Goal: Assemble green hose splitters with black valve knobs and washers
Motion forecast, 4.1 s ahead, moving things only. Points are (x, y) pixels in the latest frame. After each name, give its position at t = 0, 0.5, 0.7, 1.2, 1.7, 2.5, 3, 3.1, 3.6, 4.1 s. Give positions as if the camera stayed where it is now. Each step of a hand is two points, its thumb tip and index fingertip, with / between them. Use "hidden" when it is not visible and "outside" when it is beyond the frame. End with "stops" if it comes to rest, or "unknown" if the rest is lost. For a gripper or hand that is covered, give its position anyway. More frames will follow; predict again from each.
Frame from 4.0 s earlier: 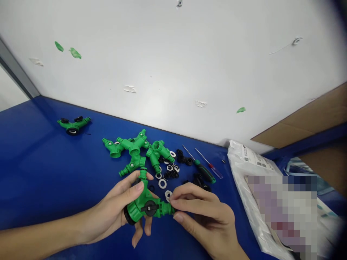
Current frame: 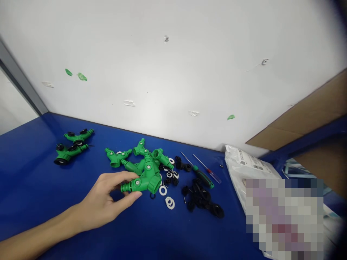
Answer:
green hose splitter body: (146, 181) (145, 183) (146, 184) (140, 184) (135, 179) (141, 184) (147, 197) (147, 198) (148, 207) (149, 209)
large white washer: (163, 190) (163, 190) (163, 190) (163, 190) (163, 190) (165, 188) (157, 200) (158, 201) (155, 212) (155, 216)
left hand: (138, 191)/(140, 182) (138, 192)/(145, 181) (137, 193)/(144, 181) (139, 184)/(141, 179) (141, 183)/(134, 177) (144, 188)/(138, 185) (149, 196)/(145, 193) (149, 196)/(145, 193) (151, 202)/(147, 202) (151, 206)/(147, 205)

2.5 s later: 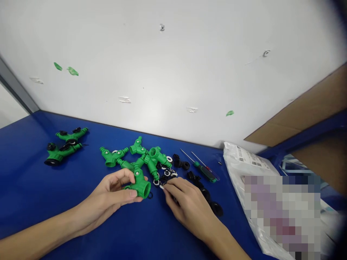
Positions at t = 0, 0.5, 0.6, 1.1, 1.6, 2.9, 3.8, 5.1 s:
green hose splitter body: (137, 184) (143, 198) (144, 199) (144, 209) (145, 211) (144, 205) (139, 201) (142, 212)
large white washer: (162, 187) (153, 200) (153, 202) (151, 213) (152, 217) hidden hidden hidden
black threaded adapter ring: hidden hidden hidden hidden hidden (155, 206) (153, 198) (156, 216)
left hand: (140, 188)/(134, 185) (145, 196)/(141, 193) (145, 197)/(141, 193) (148, 203)/(143, 203) (147, 207)/(143, 206) (146, 198)/(153, 194) (142, 193)/(149, 189) (148, 215)/(153, 207)
right hand: (165, 189)/(160, 191) (158, 196)/(149, 195) (158, 198)/(150, 195) (148, 209)/(151, 205) (145, 222)/(154, 208) (159, 220)/(149, 204) (170, 210)/(162, 220) (152, 231)/(155, 207)

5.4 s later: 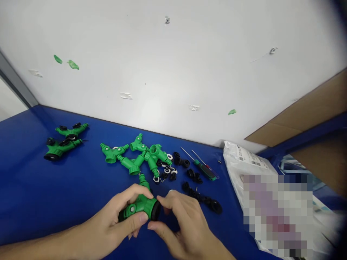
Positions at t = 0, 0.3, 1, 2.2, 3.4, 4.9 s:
green hose splitter body: (141, 207) (136, 188) (141, 203) (144, 216) (143, 218) (142, 221)
small white washer: (171, 194) (171, 194) (168, 194) (160, 225) hidden hidden
black threaded adapter ring: (156, 211) (148, 189) (154, 208) (157, 224) (157, 227) (156, 235)
left hand: (146, 209)/(151, 201) (141, 189)/(144, 182) (146, 202)/(149, 198) (150, 217)/(155, 212) (146, 221)/(154, 214) (146, 239)/(148, 182)
right hand: (155, 217)/(159, 204) (188, 192)/(188, 191) (170, 196)/(164, 194) (156, 235)/(159, 209) (155, 234)/(163, 215) (160, 181)/(156, 186)

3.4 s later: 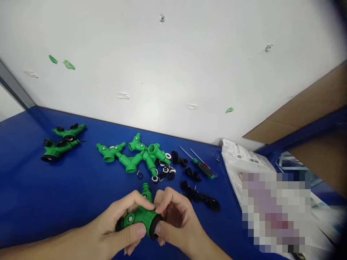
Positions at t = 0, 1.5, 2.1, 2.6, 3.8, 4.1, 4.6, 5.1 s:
green hose splitter body: (141, 218) (140, 221) (141, 227) (143, 237) (145, 221) (145, 216) (146, 221) (147, 216)
black threaded adapter ring: (155, 227) (154, 234) (155, 243) (159, 254) (158, 236) (158, 227) (158, 235) (160, 226)
left hand: (143, 221)/(152, 214) (143, 239)/(146, 182) (141, 254)/(149, 186) outside/(154, 196) (144, 245)/(150, 183) (144, 237)/(150, 176) (146, 235)/(151, 180) (149, 233)/(151, 177)
right hand: (152, 233)/(160, 215) (158, 180)/(154, 185) (141, 168)/(140, 173) (162, 191)/(163, 197) (174, 194)/(169, 190) (174, 190)/(169, 188) (174, 178)/(167, 170) (168, 186)/(165, 182)

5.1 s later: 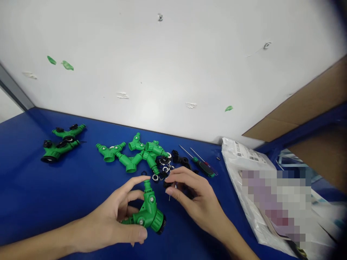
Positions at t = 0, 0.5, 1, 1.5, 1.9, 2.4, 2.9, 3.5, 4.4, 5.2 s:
green hose splitter body: (148, 215) (148, 212) (143, 219) (142, 219) (140, 231) (138, 240) (136, 238) (131, 204) (136, 217) (138, 220)
black threaded adapter ring: (162, 225) (162, 218) (160, 227) (158, 239) (156, 250) hidden hidden (142, 223) (146, 237) (149, 236)
black valve knob: (169, 185) (167, 190) (155, 199) (152, 200) (152, 213) (153, 224) (151, 224) (142, 188) (149, 202) (151, 206)
left hand: (150, 232)/(151, 176) (150, 230)/(149, 175) (144, 200)/(145, 185) (144, 197)/(146, 183) (146, 201)/(152, 187) (145, 211)/(154, 194) (143, 209)/(153, 195) (135, 182)/(144, 168) (144, 194)/(151, 179) (147, 195)/(152, 181)
right hand: (168, 184)/(166, 181) (162, 190)/(165, 190) (149, 205)/(155, 207) (150, 206)/(149, 208) (149, 235)/(149, 201) (145, 252)/(146, 213) (141, 255)/(142, 214) (172, 197)/(169, 204) (163, 202)/(158, 203) (156, 213)/(152, 207)

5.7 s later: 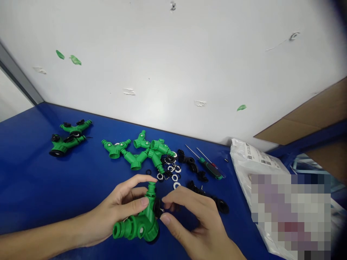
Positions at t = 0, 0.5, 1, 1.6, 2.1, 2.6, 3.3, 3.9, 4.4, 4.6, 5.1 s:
green hose splitter body: (144, 221) (143, 221) (146, 233) (145, 231) (141, 224) (139, 220) (136, 212) (136, 213) (135, 224) (136, 226) (136, 228)
black threaded adapter ring: (154, 238) (154, 237) (162, 240) (160, 237) (157, 233) (155, 223) (151, 208) (152, 209) (152, 222) (153, 226) (151, 232)
black valve knob: (157, 207) (157, 206) (154, 210) (154, 208) (150, 203) (148, 200) (145, 192) (146, 194) (148, 203) (148, 205) (148, 207)
small metal screw: (162, 210) (162, 208) (158, 207) (157, 208) (153, 204) (151, 200) (149, 192) (149, 194) (151, 203) (152, 205) (151, 208)
red and clear handled screwdriver: (213, 164) (213, 164) (213, 164) (213, 164) (213, 164) (226, 153) (187, 192) (188, 199) (191, 207) (191, 203) (190, 209)
left hand: (152, 197)/(157, 182) (152, 195)/(157, 181) (156, 211)/(159, 197) (156, 209)/(157, 201) (152, 201)/(154, 195) (152, 198)/(150, 197) (150, 193)/(147, 191) (150, 195)/(147, 193) (151, 204)/(148, 202) (153, 204)/(149, 203) (154, 206)/(150, 205)
right hand: (163, 211)/(162, 208) (165, 207)/(162, 211) (161, 207)/(158, 214) (180, 185)/(180, 193) (219, 164)/(217, 164) (230, 157)/(229, 156) (197, 193)/(195, 192) (193, 200)/(190, 195) (194, 206)/(192, 199) (197, 205)/(192, 199) (194, 216)/(191, 207)

